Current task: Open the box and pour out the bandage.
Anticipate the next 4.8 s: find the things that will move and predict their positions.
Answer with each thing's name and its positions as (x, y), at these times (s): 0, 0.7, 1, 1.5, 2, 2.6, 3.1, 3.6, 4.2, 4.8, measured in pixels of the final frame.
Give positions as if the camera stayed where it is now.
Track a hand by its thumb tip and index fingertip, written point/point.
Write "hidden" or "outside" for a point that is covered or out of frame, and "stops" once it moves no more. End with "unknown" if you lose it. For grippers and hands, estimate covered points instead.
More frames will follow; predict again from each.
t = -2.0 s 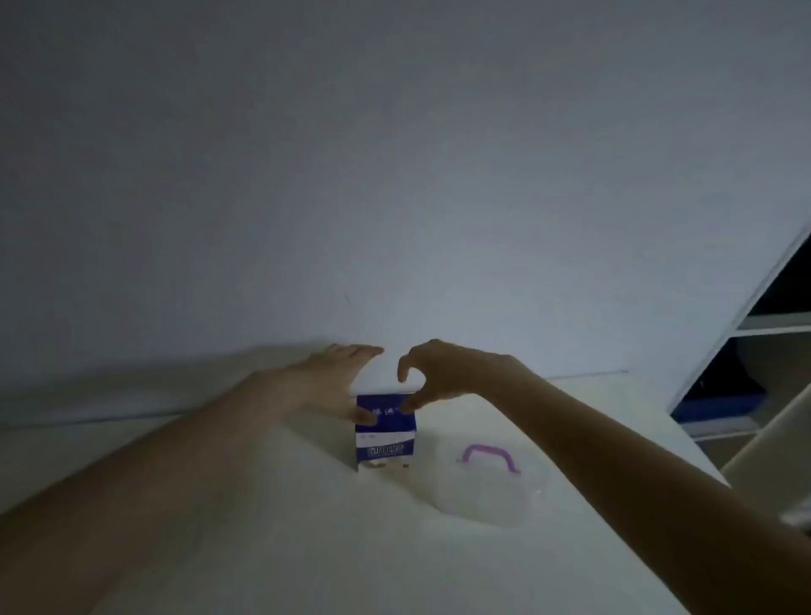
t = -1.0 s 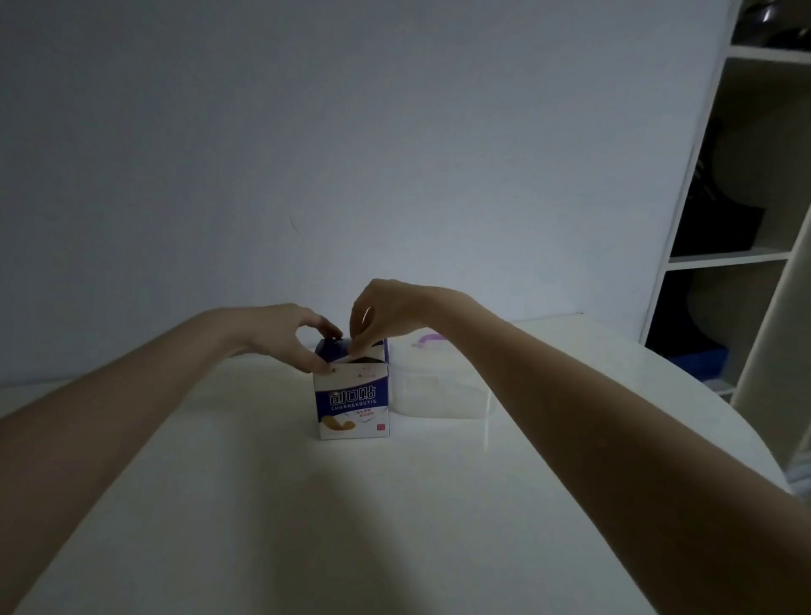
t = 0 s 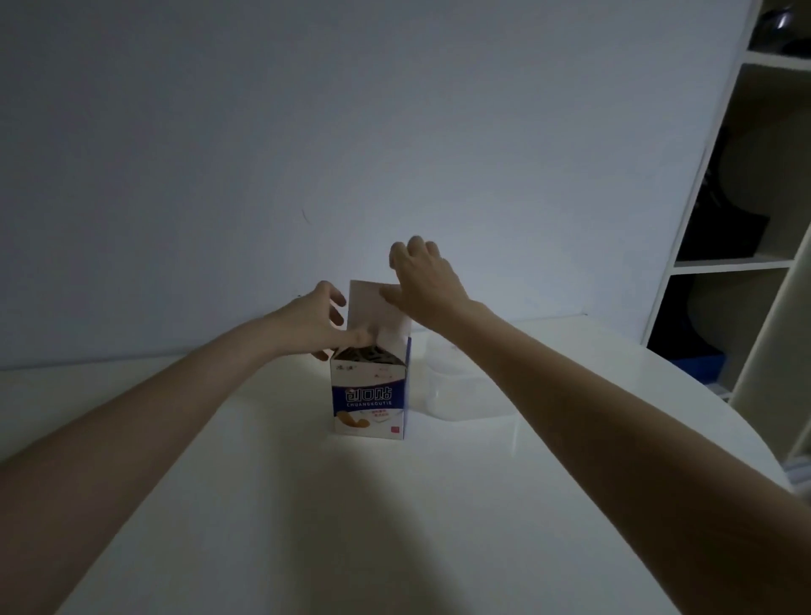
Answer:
blue and white cardboard bandage box: (370, 388) (380, 391) (379, 396) (346, 353) (303, 341) (310, 318) (329, 284) (300, 294) (345, 296) (308, 323)
loose bunch of wrapped bandages: (369, 355) (369, 355) (370, 356) (356, 299) (382, 326) (366, 420) stops
left hand: (377, 332)/(349, 301) (372, 367)/(376, 337) (371, 398)/(374, 346) (346, 344)/(338, 303) (315, 346)/(311, 289) (326, 327)/(318, 269) (329, 325)/(343, 268) (296, 331)/(297, 270) (334, 338)/(342, 270) (306, 348)/(294, 293)
right hand: (382, 284)/(395, 260) (395, 354)/(385, 339) (377, 375)/(354, 354) (343, 289)/(353, 291) (377, 310)/(393, 302) (359, 303)/(353, 286) (339, 340)/(326, 304) (383, 308)/(358, 305) (330, 351)/(322, 323) (357, 331)/(339, 334)

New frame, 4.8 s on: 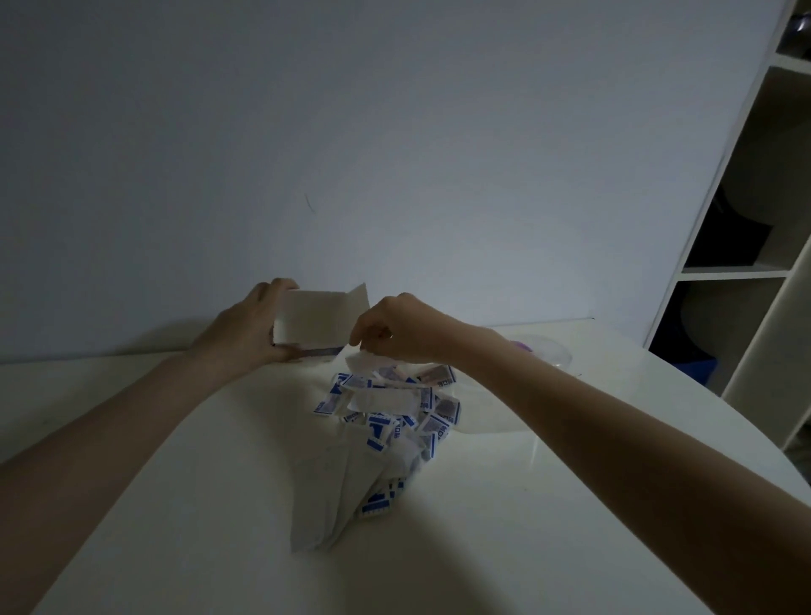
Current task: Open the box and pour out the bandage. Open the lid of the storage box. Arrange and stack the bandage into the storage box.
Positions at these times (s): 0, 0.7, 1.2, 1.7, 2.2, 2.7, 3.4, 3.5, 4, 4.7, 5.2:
blue and white cardboard bandage box: (310, 322) (291, 339) stops
loose bunch of wrapped bandages: (380, 437) (380, 437) (380, 437) (380, 437) (380, 437) (385, 414) (370, 391) (377, 383) (386, 394) (382, 406) (382, 406)
small stack of wrapped bandages: hidden hidden hidden hidden hidden hidden hidden hidden (419, 361) (405, 359) (430, 337)
left hand: (311, 352)/(298, 289) (481, 364)/(469, 309) (478, 398)/(476, 313) (479, 392)/(457, 286) (462, 362)/(459, 317) (358, 494)/(389, 417) (334, 442)/(363, 382) (337, 441)/(356, 394) (380, 395)/(382, 374) (367, 350)/(368, 349) (372, 354)/(373, 351)
right hand: (372, 337)/(351, 338) (489, 393)/(459, 330) (506, 379)/(470, 324) (550, 309)/(545, 286) (478, 366)/(486, 364) (392, 452)/(381, 415) (394, 384)/(393, 368) (357, 413)/(377, 393) (426, 373)/(429, 387) (397, 357)/(395, 380) (428, 324)/(428, 345)

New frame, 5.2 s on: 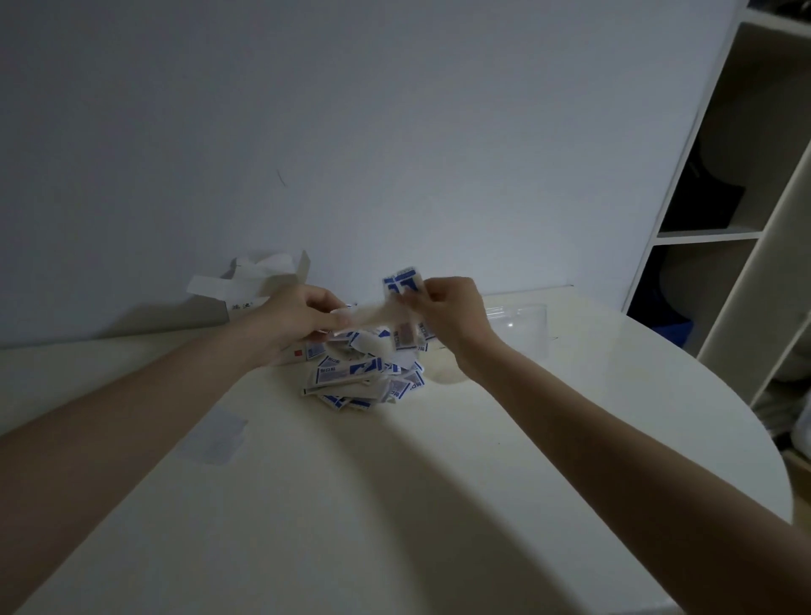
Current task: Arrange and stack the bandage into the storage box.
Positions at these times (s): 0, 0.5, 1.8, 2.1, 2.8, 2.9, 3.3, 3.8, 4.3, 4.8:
small stack of wrapped bandages: (405, 304) (401, 316) (399, 349) (377, 342) (377, 369) (381, 372) (363, 382) (359, 393) (360, 367) (417, 364)
left hand: (349, 323)/(349, 320) (344, 322)/(372, 319) (345, 345)/(344, 342) (354, 359)/(353, 343) (362, 358)/(351, 368) (359, 356)/(354, 372) (265, 441)/(238, 410) (226, 447)/(273, 412) (302, 394)/(290, 394) (361, 381)/(355, 359)
right hand: (402, 292)/(404, 312) (403, 309)/(403, 284) (387, 334)/(382, 343) (369, 333)/(370, 335) (375, 368)/(365, 376) (370, 368)/(366, 375) (355, 376)/(359, 377) (352, 385)/(366, 386) (356, 359)/(374, 368) (402, 346)/(395, 355)

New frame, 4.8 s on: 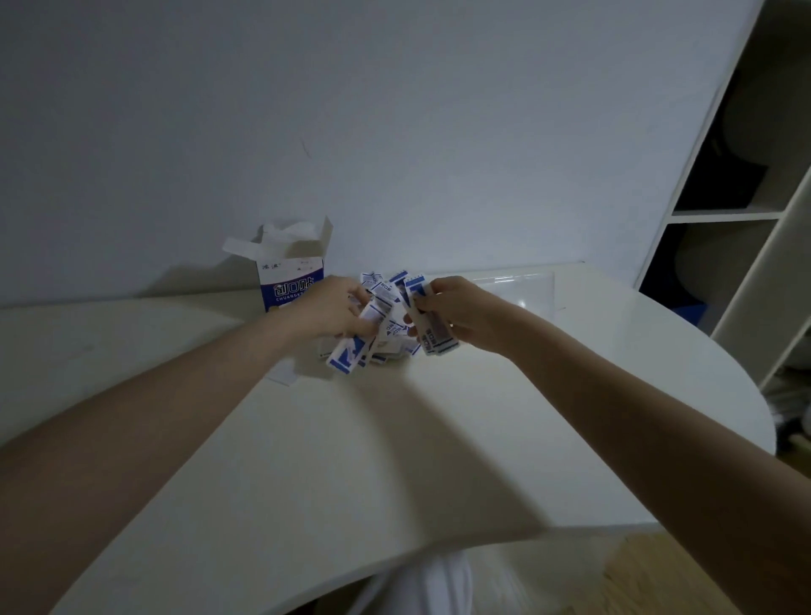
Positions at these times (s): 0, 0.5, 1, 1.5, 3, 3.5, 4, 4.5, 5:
small stack of wrapped bandages: (430, 318) (405, 340) (426, 349) (451, 352) (460, 366) (453, 370) (491, 235) (522, 315) (506, 305)
left hand: (378, 334)/(373, 315) (367, 322)/(378, 320) (397, 373)/(400, 350) (430, 379)/(418, 366) (414, 344)/(422, 353) (408, 362)/(409, 366) (459, 258)/(450, 247) (418, 310)/(437, 303) (449, 272)/(456, 270)
right hand: (416, 302)/(410, 309) (392, 335)/(406, 337) (435, 328)/(447, 328) (459, 328)/(473, 331) (475, 357)/(469, 359) (484, 357)/(466, 369) (507, 228)/(484, 230) (515, 318)/(498, 314) (496, 305)/(498, 308)

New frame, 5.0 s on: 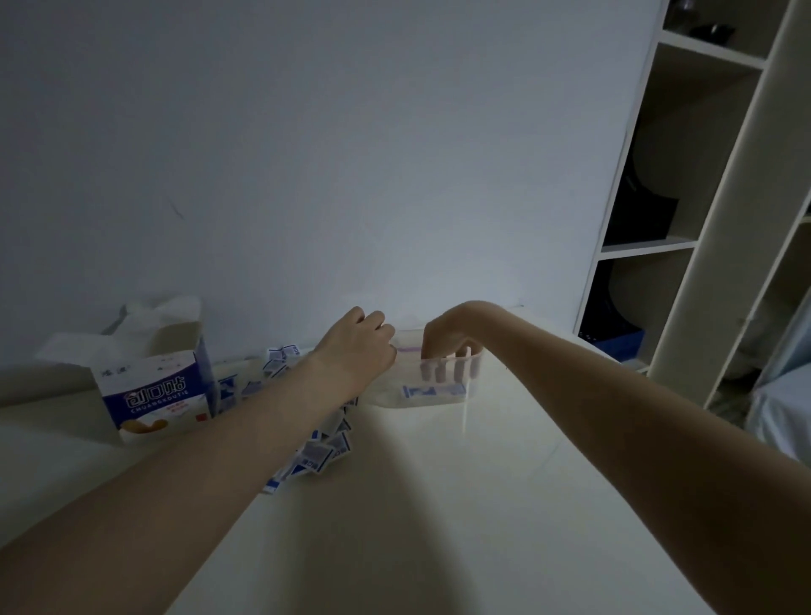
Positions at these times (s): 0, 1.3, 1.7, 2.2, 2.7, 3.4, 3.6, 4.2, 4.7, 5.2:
small stack of wrapped bandages: (433, 391) (417, 406) stops
small stack of wrapped bandages: hidden hidden (324, 425) (341, 392) (330, 407) (376, 455) (380, 436) (367, 378) (347, 374) (380, 389)
left hand: (367, 347)/(377, 341) (149, 537)/(210, 463) (279, 441)/(288, 414) (283, 393)/(271, 382) (286, 408)/(263, 422) (348, 461)/(350, 443) (346, 453)/(340, 438) (341, 385)/(339, 388) (342, 386)/(349, 391) (321, 434)/(306, 449)
right hand: (426, 380)/(430, 381) (259, 480)/(244, 467) (320, 423)/(321, 418) (327, 391)/(359, 387) (339, 417)/(347, 404) (389, 442)/(388, 443) (390, 427)/(397, 430) (362, 375)/(355, 375) (345, 370)/(345, 380) (375, 385)/(378, 394)

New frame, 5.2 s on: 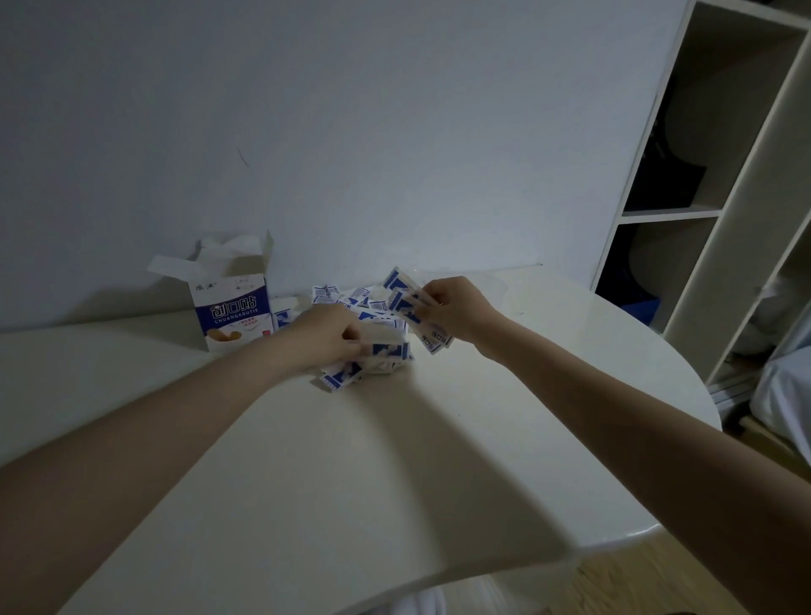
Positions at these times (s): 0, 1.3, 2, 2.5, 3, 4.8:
small stack of wrapped bandages: (417, 311) (373, 324) (409, 344) (434, 357) (453, 360) (455, 312)
left hand: (368, 346)/(354, 357) (346, 350)/(330, 349) (398, 368)/(388, 353) (416, 362)/(408, 362) (411, 346)/(413, 347) (439, 296)/(433, 303)
right hand: (413, 307)/(415, 314) (379, 328)/(380, 317) (427, 338)/(429, 337) (463, 357)/(456, 360) (481, 353)/(483, 364) (467, 291)/(467, 295)

